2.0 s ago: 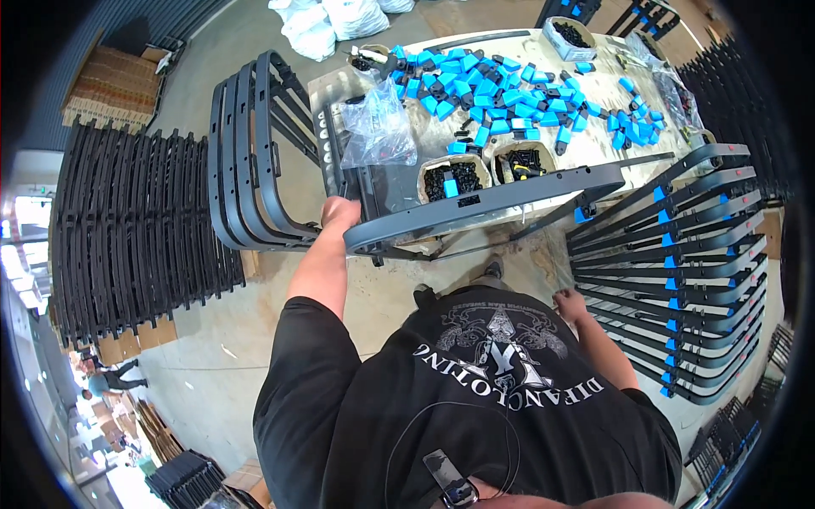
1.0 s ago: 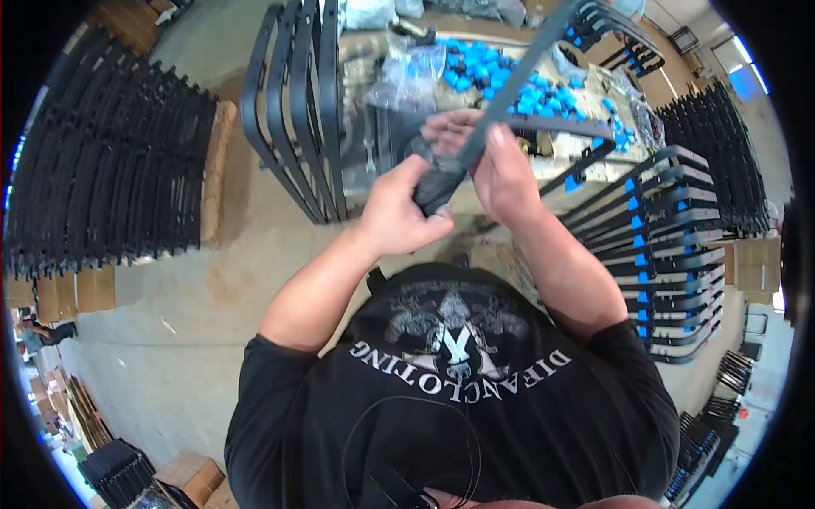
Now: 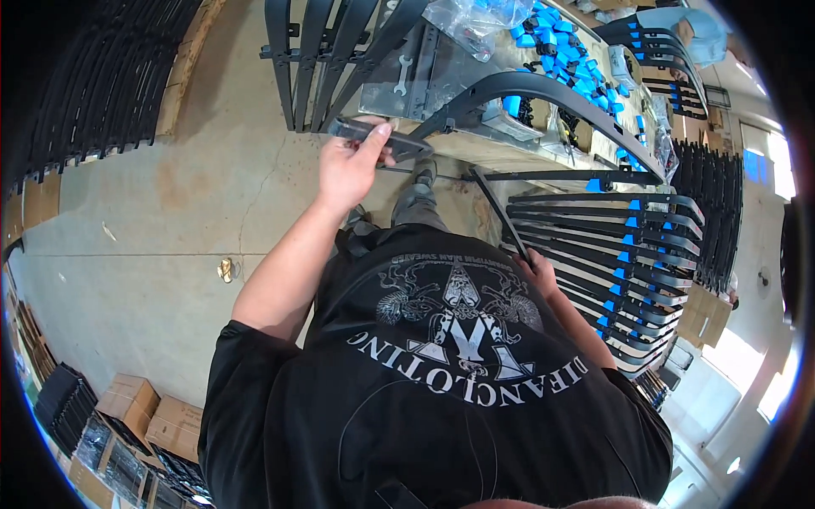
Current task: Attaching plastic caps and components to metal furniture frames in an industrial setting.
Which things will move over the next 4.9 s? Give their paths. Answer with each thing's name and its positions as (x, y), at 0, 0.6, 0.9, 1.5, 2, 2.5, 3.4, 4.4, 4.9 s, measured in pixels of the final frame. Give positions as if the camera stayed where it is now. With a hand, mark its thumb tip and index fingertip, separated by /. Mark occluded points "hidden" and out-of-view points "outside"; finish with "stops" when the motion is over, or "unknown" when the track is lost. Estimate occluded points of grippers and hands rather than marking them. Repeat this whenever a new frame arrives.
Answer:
long flat metal bar: (502, 216) (508, 220) (505, 223) (499, 231) (495, 217) (495, 217) (491, 211) (372, 5) (426, 65)
short metal bending bar: (376, 136) (390, 123) (392, 116) (393, 112) (424, 134) (392, 111) (397, 103) (406, 103) (396, 150)
left hand: (386, 129)/(388, 128) (412, 116)/(398, 123) (412, 107)/(400, 118) (411, 106)/(398, 114) (438, 132)/(427, 138) (409, 101)/(406, 117) (421, 103)/(416, 119) (432, 107)/(424, 118) (412, 151)/(404, 165)
right hand: (515, 260)/(519, 263) (521, 264)/(523, 267) (519, 269)/(519, 270) (515, 272)/(518, 276) (517, 261)/(520, 261) (516, 261)/(522, 264) (518, 258)/(524, 262) (528, 47)/(538, 43) (556, 110)/(579, 106)

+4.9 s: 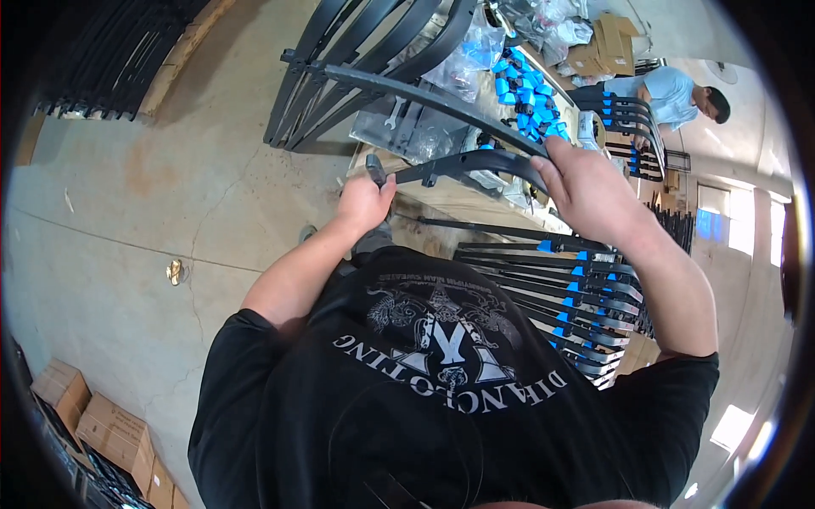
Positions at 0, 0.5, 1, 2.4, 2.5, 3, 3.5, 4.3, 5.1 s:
long flat metal bar: (439, 104) (491, 83) (473, 86) (423, 72) (604, 48) (479, 125) (488, 98) (420, 70) (399, 31)
short metal bending bar: (378, 176) (397, 154) (423, 138) (428, 147) (422, 146) (383, 179) (418, 168) (474, 208) (482, 207)
left hand: (393, 179)/(382, 191) (403, 162)/(394, 174) (413, 149)/(408, 157) (430, 149)/(414, 154) (429, 150)/(412, 156) (388, 191)/(374, 197) (402, 194)/(410, 178) (387, 208)/(402, 159) (390, 193)/(412, 155)
right hand: (541, 161)/(557, 161) (541, 163)/(554, 164) (541, 157)/(554, 153) (540, 154)/(551, 154) (617, 103)/(594, 107) (550, 182)/(565, 180) (550, 166)/(563, 163) (551, 158)/(558, 152) (570, 167)/(561, 158)

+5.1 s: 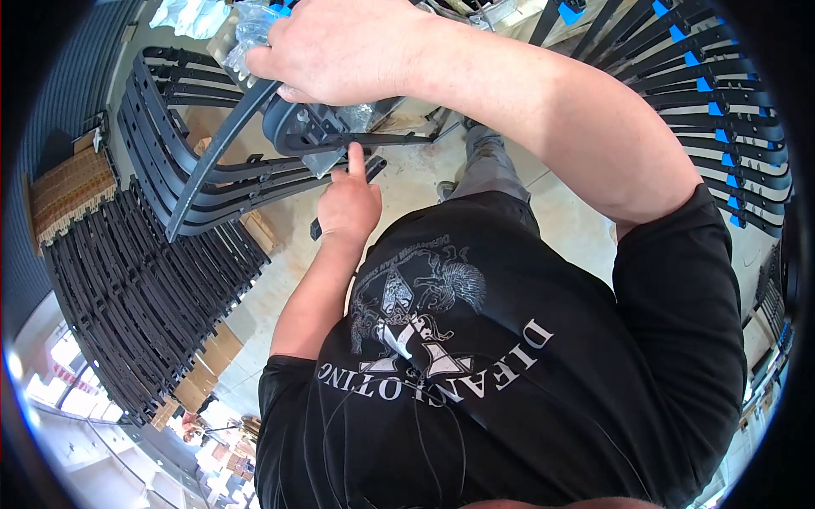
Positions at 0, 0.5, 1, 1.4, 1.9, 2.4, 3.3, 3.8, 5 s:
black U-shaped metal frame: (283, 117) (283, 117) (283, 117) (283, 117) (283, 117) (283, 117) (283, 117) (283, 117) outside
long flat metal bar: (229, 130) (230, 127) (277, 108) (303, 92) (319, 87) (296, 73) (276, 105) (276, 105) hidden
short metal bending bar: (369, 173) (372, 195) (346, 207) (272, 143) (275, 141) (278, 138) (278, 138) (278, 138) hidden
left hand: (372, 190)/(347, 149) (380, 204)/(353, 153) (373, 206)/(368, 196) (314, 131)/(301, 128) (330, 94)/(339, 94) (371, 236)/(377, 237) (323, 162)/(328, 172) (339, 146)/(318, 140) (353, 62)/(317, 59)
right hand: (297, 69)/(302, 60) (299, 83)/(306, 59) (311, 79)/(306, 51) (314, 74)/(311, 44) (317, 73)/(312, 42) (301, 63)/(282, 37) outside outside outside

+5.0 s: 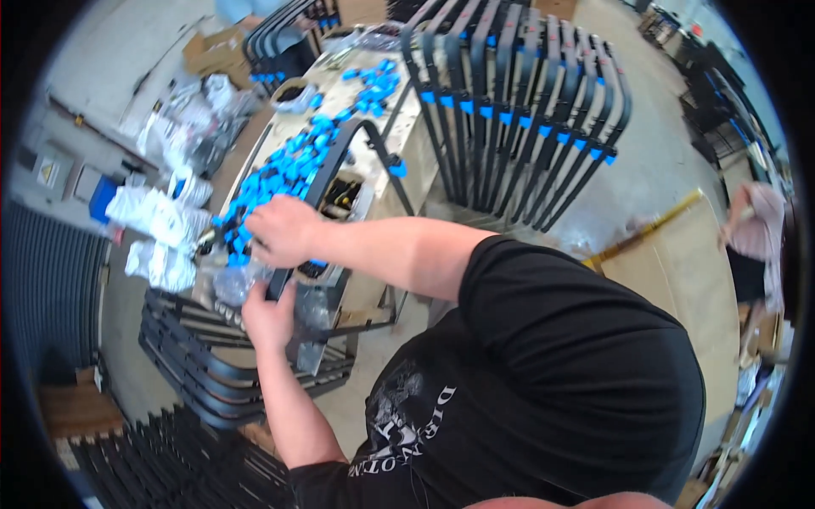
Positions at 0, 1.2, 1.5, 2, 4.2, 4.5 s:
black U-shaped metal frame: (323, 176) (312, 211) (314, 213) (315, 218) (317, 224) (316, 226)
left hand: (291, 283)/(274, 289) (293, 292)/(273, 293) (295, 303)/(275, 308) (295, 311)/(274, 314) (296, 288)/(274, 296) (296, 292)/(274, 299)
right hand: (260, 249)/(262, 234) (335, 203)/(342, 206) (338, 217)/(336, 211) (332, 220)/(336, 220) (311, 257)/(315, 254) (315, 264)/(320, 259)

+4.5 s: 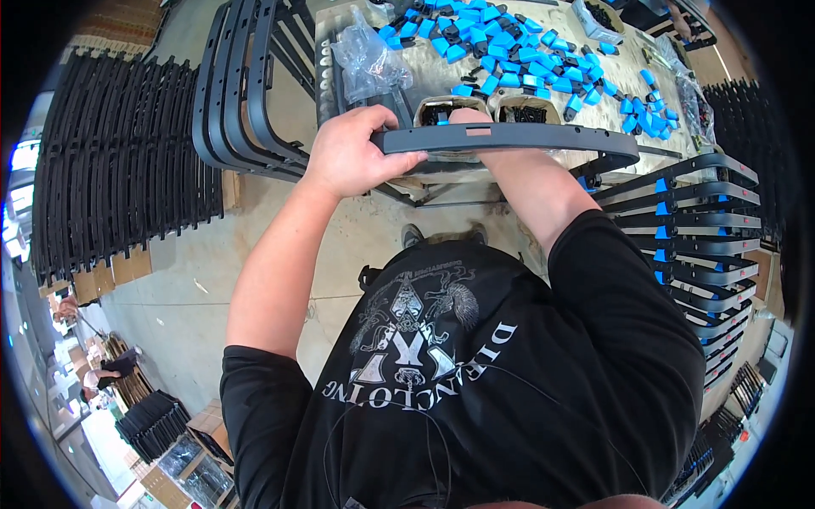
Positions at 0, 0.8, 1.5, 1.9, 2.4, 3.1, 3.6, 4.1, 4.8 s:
black U-shaped metal frame: (502, 135) (498, 134) (500, 125) (489, 124) stops
blue and black plastic cap: hidden hidden (516, 196) (553, 202) (560, 209) (460, 218) (381, 215) (380, 211) (379, 206)
small black bolt: hidden hidden hidden hidden hidden (393, 232) (362, 197) (363, 190) (366, 187)
left hand: (416, 159)/(390, 132) (414, 158)/(390, 132) (410, 155)/(385, 125) (518, 222)/(512, 204) (538, 234)/(545, 218) (387, 232)/(387, 231) (354, 199)/(356, 200) (353, 192)/(355, 193) (360, 182)/(363, 189)
right hand: (446, 125)/(454, 127) (441, 131)/(448, 133) (508, 174)/(505, 196) (559, 173)/(543, 197) (568, 182)/(559, 201) (452, 214)/(453, 219) (368, 222)/(377, 208) (369, 218)/(378, 203) (379, 210)/(382, 197)

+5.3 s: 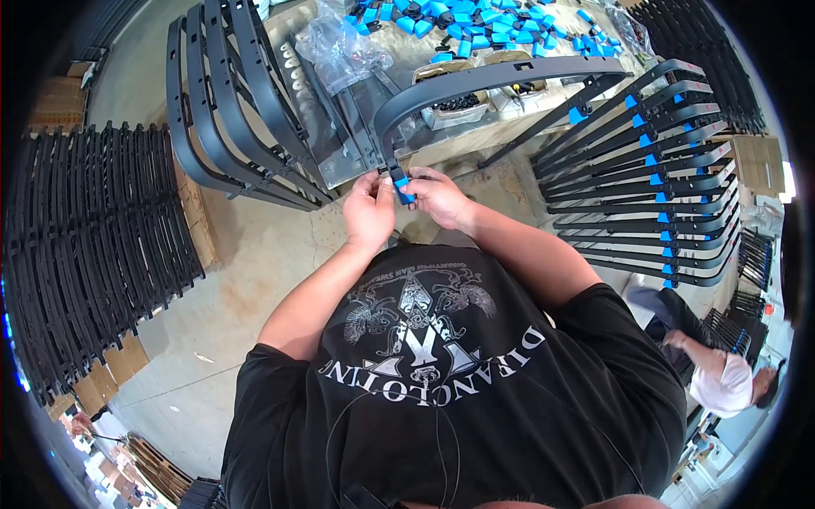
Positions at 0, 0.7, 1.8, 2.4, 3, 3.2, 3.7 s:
left hand: (386, 182)/(377, 177) (380, 163)/(382, 179) (371, 166)/(373, 183) (379, 180)/(377, 174) (382, 171)/(381, 177) (381, 164)/(382, 176) (378, 162)/(377, 180)
right hand: (405, 185)/(401, 179) (401, 179)/(400, 186) (394, 196)/(391, 178) (390, 196)/(392, 176) (393, 194)/(394, 182) (396, 188)/(396, 182) (401, 185)/(401, 184)

